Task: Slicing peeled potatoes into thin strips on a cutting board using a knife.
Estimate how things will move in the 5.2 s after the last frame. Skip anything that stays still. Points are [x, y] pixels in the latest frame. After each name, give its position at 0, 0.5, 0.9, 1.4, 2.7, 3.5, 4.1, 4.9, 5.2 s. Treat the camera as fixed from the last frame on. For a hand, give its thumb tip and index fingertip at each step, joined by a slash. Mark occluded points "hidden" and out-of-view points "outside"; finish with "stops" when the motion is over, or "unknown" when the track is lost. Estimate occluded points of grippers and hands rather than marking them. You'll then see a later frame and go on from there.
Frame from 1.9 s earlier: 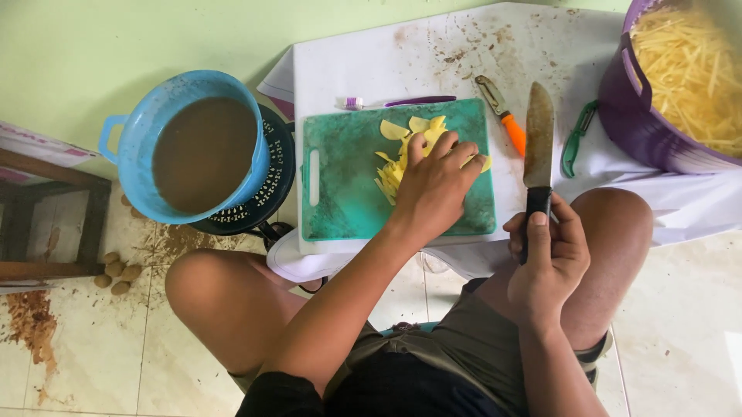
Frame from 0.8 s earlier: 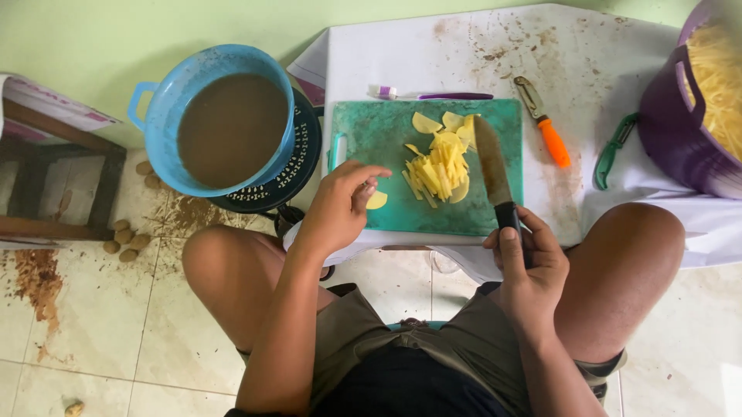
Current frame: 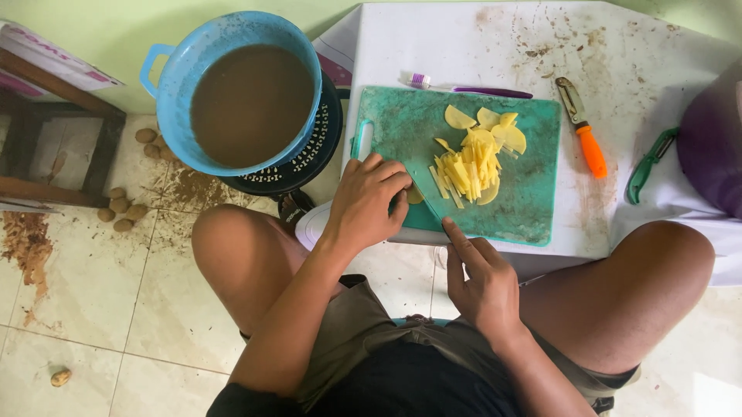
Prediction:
right hand: [457, 245]/[443, 220] [457, 244]/[439, 217] [459, 257]/[446, 226] [465, 260]/[455, 229] [463, 262]/[453, 233] [458, 260]/[447, 232] [455, 258]/[444, 227] [455, 261]/[441, 229] [453, 259]/[436, 225]

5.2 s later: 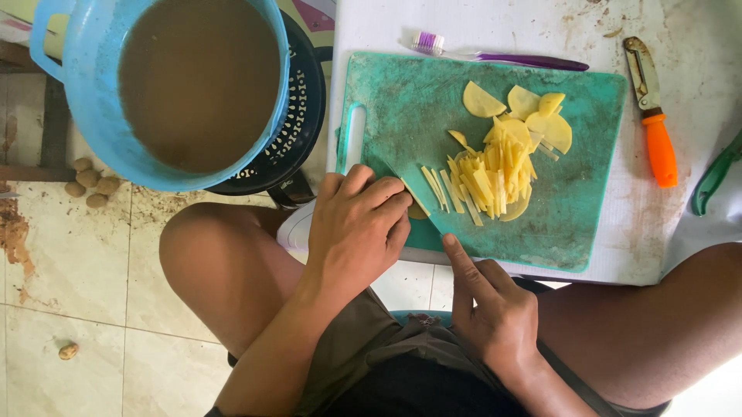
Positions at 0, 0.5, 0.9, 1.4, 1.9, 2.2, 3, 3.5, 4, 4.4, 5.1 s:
black-handled kitchen knife: [441, 234] [445, 238] [454, 230] [438, 233] [440, 237] [453, 231] [474, 224] [472, 221] [576, 198] [600, 200] [440, 237]
half-round potato slice: [414, 207] [414, 207] [412, 207] [411, 208] [410, 206] [409, 206] [410, 188] hidden hidden hidden hidden
half-round potato slice: [481, 101] [481, 101] [481, 101] [481, 101] [481, 101] [481, 101] [481, 101] [481, 101] [481, 101] [487, 79] [347, 169]
left hand: [400, 206]/[407, 199] [401, 210]/[409, 201] [400, 210]/[408, 206] [399, 209]/[406, 202] [399, 213]/[406, 206] [397, 213]/[406, 208] [396, 209]/[410, 194] [462, 222]/[456, 186] [452, 118]/[486, 101] [457, 89]/[488, 67] [327, 168]/[354, 156]
right hand: [471, 273]/[450, 238] [472, 274]/[456, 243] [478, 266]/[468, 235] [468, 274]/[447, 239] [470, 277]/[451, 245] [472, 268]/[463, 235] [488, 257]/[487, 230] [484, 248]/[472, 234] [586, 256]/[585, 221] [611, 252]/[607, 218] [472, 280]/[467, 250]

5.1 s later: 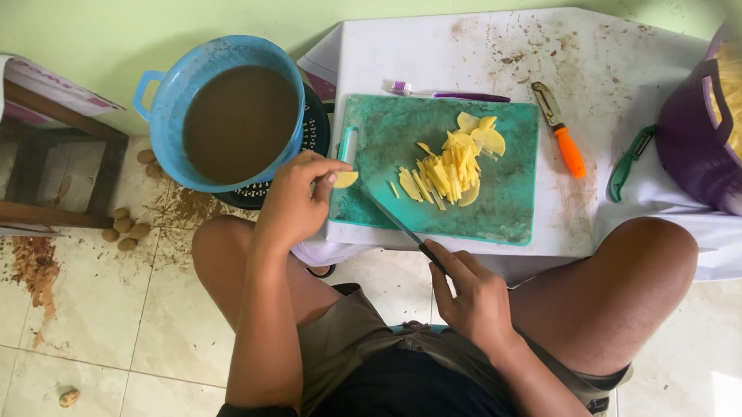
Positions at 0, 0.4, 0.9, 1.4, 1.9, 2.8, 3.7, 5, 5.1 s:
black-handled kitchen knife: [410, 234] [436, 222] [464, 207] [467, 206] [457, 217] [416, 223] [402, 226] [413, 224] [413, 226]
half-round potato slice: [343, 178] [367, 203] [380, 196] hidden hidden [379, 197] stops
left hand: [330, 179]/[348, 171] [360, 203]/[363, 198] [397, 187]/[401, 175] [450, 199]/[448, 175] [477, 202]/[453, 172] [369, 201]/[376, 196] [367, 206]/[377, 194] [369, 202]/[379, 200] [368, 202]/[378, 200]
right hand: [437, 268]/[431, 241] [449, 246]/[445, 222] [484, 242]/[478, 220] [474, 238]/[476, 216] [465, 244]/[464, 224] [432, 249]/[420, 223] [421, 262]/[408, 228] [434, 262]/[421, 228] [432, 265]/[420, 231]

